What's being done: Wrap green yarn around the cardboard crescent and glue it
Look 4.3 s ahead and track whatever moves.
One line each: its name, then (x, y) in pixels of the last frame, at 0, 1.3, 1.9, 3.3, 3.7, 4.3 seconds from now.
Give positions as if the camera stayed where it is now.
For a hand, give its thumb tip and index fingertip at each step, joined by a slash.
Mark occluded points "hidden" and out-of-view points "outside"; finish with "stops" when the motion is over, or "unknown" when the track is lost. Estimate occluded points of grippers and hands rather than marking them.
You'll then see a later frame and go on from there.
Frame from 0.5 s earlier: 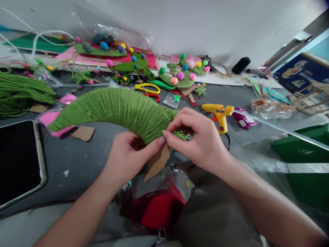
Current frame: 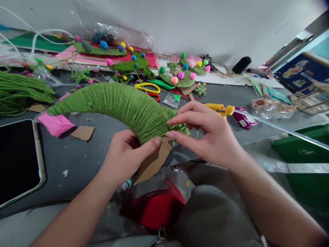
yarn-wrapped cardboard crescent: (136, 110) (134, 113) (132, 114) (139, 142) (125, 136) (123, 132)
small loose bundle of green yarn: (176, 121) (172, 113) (171, 113) (163, 116) (165, 119) (168, 123)
left hand: (162, 140)/(158, 142) (155, 134)/(154, 133) (158, 133)/(157, 141) (152, 142)/(143, 138) (134, 120)/(128, 123) (128, 122)/(120, 122)
right hand: (173, 133)/(170, 127) (162, 131)/(156, 131) (156, 132)/(162, 138) (158, 144)/(164, 149) (154, 147)/(148, 148) (159, 152)/(155, 152)

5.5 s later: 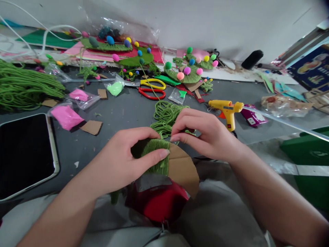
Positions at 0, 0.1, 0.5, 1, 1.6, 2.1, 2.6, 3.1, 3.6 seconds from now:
yarn-wrapped cardboard crescent: (153, 152) (154, 152) (149, 146) (129, 129) (144, 134) (150, 146) (151, 145) (109, 120) (114, 131)
small loose bundle of green yarn: (168, 117) (168, 117) (173, 112) (182, 122) (171, 142) (176, 138) (179, 136) (178, 132) (192, 119)
left hand: (167, 152)/(160, 147) (168, 152)/(161, 148) (161, 136)/(154, 135) (133, 113)/(127, 112) (155, 128)/(147, 128) (154, 139)/(156, 132) (165, 146)/(158, 139) (129, 113)/(116, 109) (131, 120)/(121, 115)
right hand: (175, 138)/(175, 141) (174, 137)/(175, 139) (166, 141)/(165, 139) (161, 146)/(154, 143) (162, 136)/(171, 133) (163, 138)/(172, 131) (164, 132)/(173, 127) (181, 129)/(186, 130) (193, 86)/(193, 89)

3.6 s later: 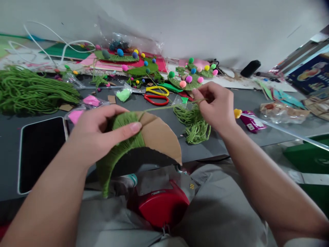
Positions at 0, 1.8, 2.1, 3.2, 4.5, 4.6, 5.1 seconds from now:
yarn-wrapped cardboard crescent: (126, 133) (146, 133) (135, 127) (159, 149) (154, 138) (152, 134) (137, 124)
small loose bundle of green yarn: (194, 123) hidden (193, 120) (187, 118) hidden hidden (189, 126)
left hand: (141, 124)/(132, 119) (157, 129)/(149, 124) (145, 117)/(136, 116) (171, 157)/(164, 142) (171, 140)/(160, 131) (167, 132)/(155, 127) (151, 124)/(137, 121)

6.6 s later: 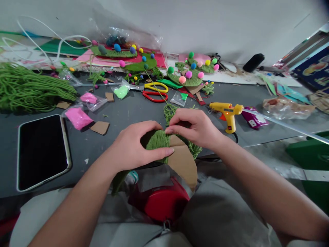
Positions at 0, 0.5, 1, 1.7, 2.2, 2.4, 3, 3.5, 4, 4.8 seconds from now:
yarn-wrapped cardboard crescent: (157, 144) (155, 141) (149, 129) (135, 119) (151, 133) (153, 135) (160, 149) (158, 145) (144, 126) (136, 121)
small loose bundle of green yarn: (182, 130) (183, 129) (181, 154) (182, 147) (181, 150) (183, 150) (180, 131) (171, 118) (175, 132) (181, 153)
left hand: (172, 150)/(163, 136) (170, 144)/(157, 135) (163, 131)/(154, 126) (149, 117)/(135, 116) (162, 135)/(154, 127) (161, 140)/(155, 128) (175, 159)/(165, 144) (172, 150)/(164, 141) (156, 121)/(147, 124) (147, 120)/(133, 119)
right hand: (167, 132)/(172, 131) (169, 126)/(174, 127) (170, 124)/(169, 127) (167, 138)/(163, 137) (166, 138)/(169, 136) (166, 138)/(171, 134) (171, 143)/(177, 139) (165, 127)/(175, 133) unknown

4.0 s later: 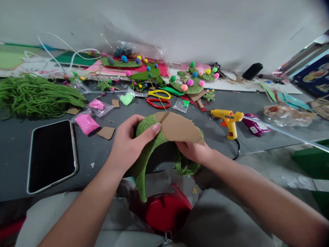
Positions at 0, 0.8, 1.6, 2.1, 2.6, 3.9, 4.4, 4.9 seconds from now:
yarn-wrapped cardboard crescent: (149, 132) (141, 126) (152, 139) (159, 151) (159, 149) (149, 138) (147, 131) (152, 132)
small loose bundle of green yarn: (178, 137) (184, 159) (183, 156) (185, 142) (187, 146) (186, 163) (182, 159) (181, 154)
left hand: (161, 128)/(151, 130) (151, 126)/(138, 125) (160, 140)/(151, 133) (172, 156)/(159, 147) (171, 153)/(158, 144) (160, 127)/(152, 136) (156, 121)/(146, 128) (159, 121)/(152, 131)

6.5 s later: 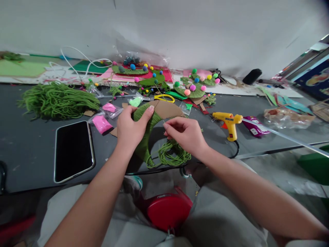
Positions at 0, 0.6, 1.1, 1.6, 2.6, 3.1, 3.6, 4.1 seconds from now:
yarn-wrapped cardboard crescent: (146, 117) (153, 117) (157, 100) (154, 109) (157, 109) (157, 109) (159, 113) (164, 113)
small loose bundle of green yarn: (174, 152) (173, 151) (178, 149) (173, 152) (180, 138) stops
yellow hot glue gun: (229, 121) (229, 121) (229, 121) (229, 121) (229, 121) (232, 117) (220, 142) (210, 141)
left hand: (153, 109)/(143, 117) (159, 117)/(153, 109) (171, 130)/(168, 127) (169, 128)/(167, 135) (166, 127)/(160, 137) (166, 131)/(159, 140) (171, 134)/(163, 144) (175, 135)/(166, 143)
right hand: (164, 125)/(164, 128) (169, 126)/(169, 129) (178, 111)/(178, 115) (172, 121)/(176, 125) (223, 150)/(234, 158) (222, 120)/(225, 124) (215, 147)/(206, 150) (206, 146)/(201, 152)

